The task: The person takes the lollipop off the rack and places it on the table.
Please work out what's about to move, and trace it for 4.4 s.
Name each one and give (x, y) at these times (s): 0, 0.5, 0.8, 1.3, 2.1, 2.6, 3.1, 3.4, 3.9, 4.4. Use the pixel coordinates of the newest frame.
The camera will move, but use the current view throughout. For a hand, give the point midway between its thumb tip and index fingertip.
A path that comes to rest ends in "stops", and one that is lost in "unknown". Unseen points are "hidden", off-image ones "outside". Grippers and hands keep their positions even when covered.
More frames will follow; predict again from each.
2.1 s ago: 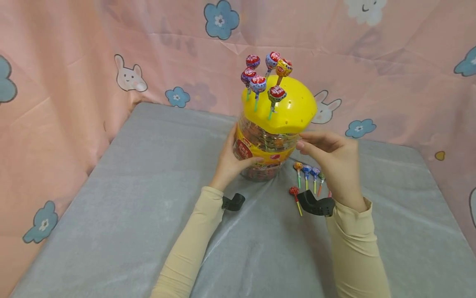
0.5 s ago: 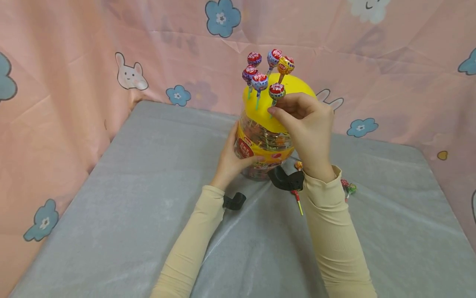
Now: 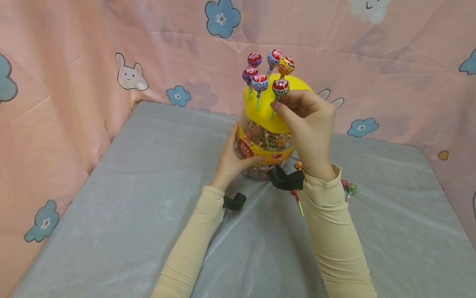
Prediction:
green-wrapped lollipop with green stick: (280, 89) (299, 87) (309, 98) (332, 139) (320, 179) (311, 190) (306, 194) stops
right hand: (283, 101) (295, 101) (306, 113) (328, 151) (323, 188) (317, 197) stops

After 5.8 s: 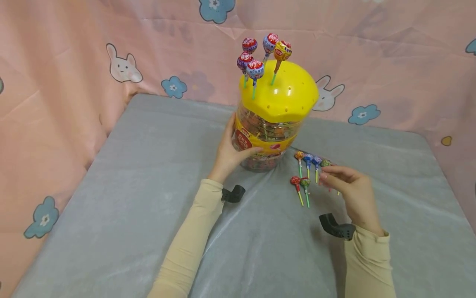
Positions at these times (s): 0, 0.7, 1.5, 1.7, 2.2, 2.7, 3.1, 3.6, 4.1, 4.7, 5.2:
yellow-orange lollipop with green stick: (282, 52) (282, 52) (282, 52) (282, 52) (284, 52) (288, 50) (301, 47) (332, 80) (345, 117) (330, 153) (322, 177)
right hand: (326, 171) (321, 121) (291, 75) (284, 71) (281, 72) (284, 70) (293, 68) (321, 97) (336, 130) (329, 165) (328, 187)

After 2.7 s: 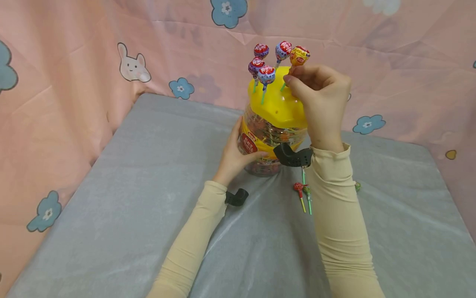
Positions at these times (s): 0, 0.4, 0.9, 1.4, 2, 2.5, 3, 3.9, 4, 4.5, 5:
yellow-orange lollipop with green stick: (299, 57) (313, 54) (344, 88) (355, 125) (337, 161) (327, 185) (324, 192) (318, 191) stops
right hand: (294, 76) (304, 75) (330, 105) (344, 138) (335, 173) (332, 195) (329, 202) (321, 201) (322, 200) (325, 198) (327, 193)

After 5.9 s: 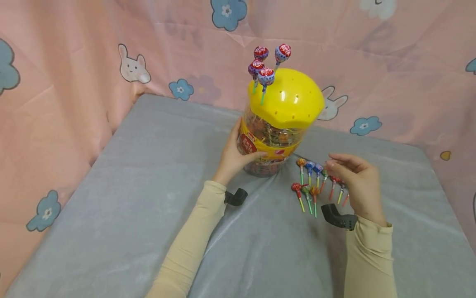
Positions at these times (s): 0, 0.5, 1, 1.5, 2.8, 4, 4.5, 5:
blue-wrapped lollipop with yellow stick: (283, 54) (283, 54) (283, 54) (283, 54) (285, 52) (320, 70) (340, 97) (350, 128)
right hand: (333, 159) (324, 130) (314, 106) (297, 76) (282, 66) (314, 87) (333, 112) (345, 141)

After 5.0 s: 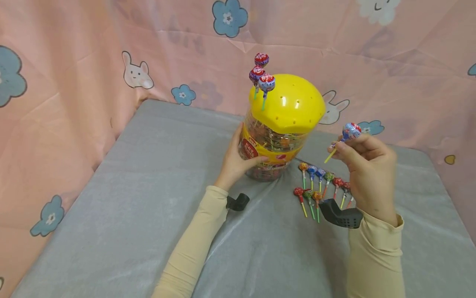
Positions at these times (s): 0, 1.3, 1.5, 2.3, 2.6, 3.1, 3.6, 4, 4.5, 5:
blue-wrapped lollipop with yellow stick: (350, 132) (339, 193) (335, 198) (328, 200) (328, 200) (328, 200) (327, 199) (325, 203) stops
right hand: (346, 146) (340, 200) (335, 205) (331, 207) (330, 207) (329, 207) (331, 207) (334, 205) (330, 193) (327, 168)

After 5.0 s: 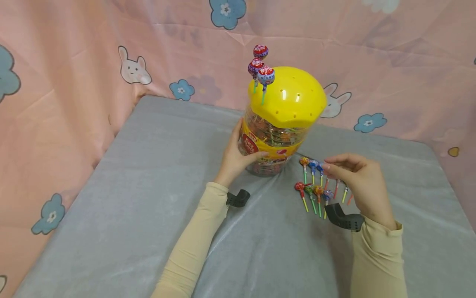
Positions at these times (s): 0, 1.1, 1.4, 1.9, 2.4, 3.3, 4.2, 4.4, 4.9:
blue-wrapped lollipop with green stick: (266, 78) (266, 78) (266, 78) (266, 78) (265, 77) (272, 71) (329, 100) (346, 111) (362, 142)
right hand: (329, 163) (304, 122) (295, 109) (278, 89) (269, 88) (274, 84) (323, 112) (339, 123) (357, 154)

